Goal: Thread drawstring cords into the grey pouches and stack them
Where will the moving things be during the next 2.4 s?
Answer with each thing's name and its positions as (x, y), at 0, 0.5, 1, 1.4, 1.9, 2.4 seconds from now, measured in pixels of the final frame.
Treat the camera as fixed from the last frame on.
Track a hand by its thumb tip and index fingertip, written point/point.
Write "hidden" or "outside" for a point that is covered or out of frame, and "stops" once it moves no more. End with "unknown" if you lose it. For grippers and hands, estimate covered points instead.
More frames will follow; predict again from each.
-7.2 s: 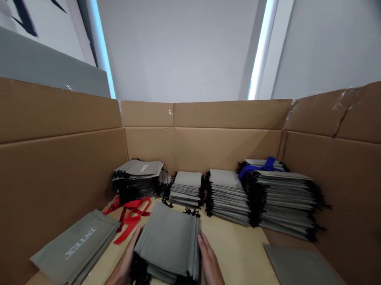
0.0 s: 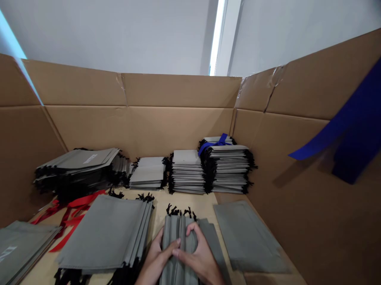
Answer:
left hand: (178, 237)/(175, 223) (164, 236)/(169, 229) (163, 228)/(171, 226) (175, 230)/(169, 222) unknown
right hand: (179, 251)/(188, 237) (191, 244)/(186, 231) (189, 248)/(190, 225) (175, 253)/(184, 244) (197, 249)/(192, 222) (189, 248)/(195, 240)

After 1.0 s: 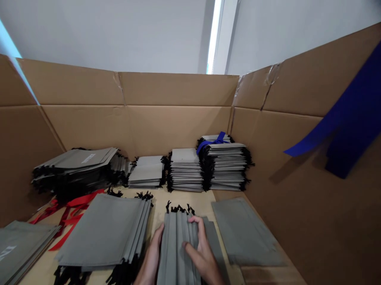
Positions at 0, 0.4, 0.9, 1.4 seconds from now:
left hand: (162, 225)/(170, 223) (174, 227)/(168, 219) unknown
right hand: (188, 244)/(188, 222) (174, 249)/(183, 240) (195, 245)/(190, 219) (188, 244)/(194, 236)

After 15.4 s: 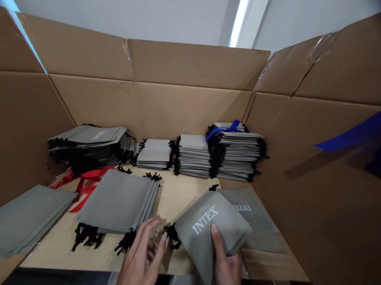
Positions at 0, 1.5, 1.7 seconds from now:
bundle of grey drawstring pouches: (210, 231) (198, 227) (196, 225)
left hand: (165, 236)/(163, 222) (170, 232)/(172, 229) (168, 233)/(171, 230)

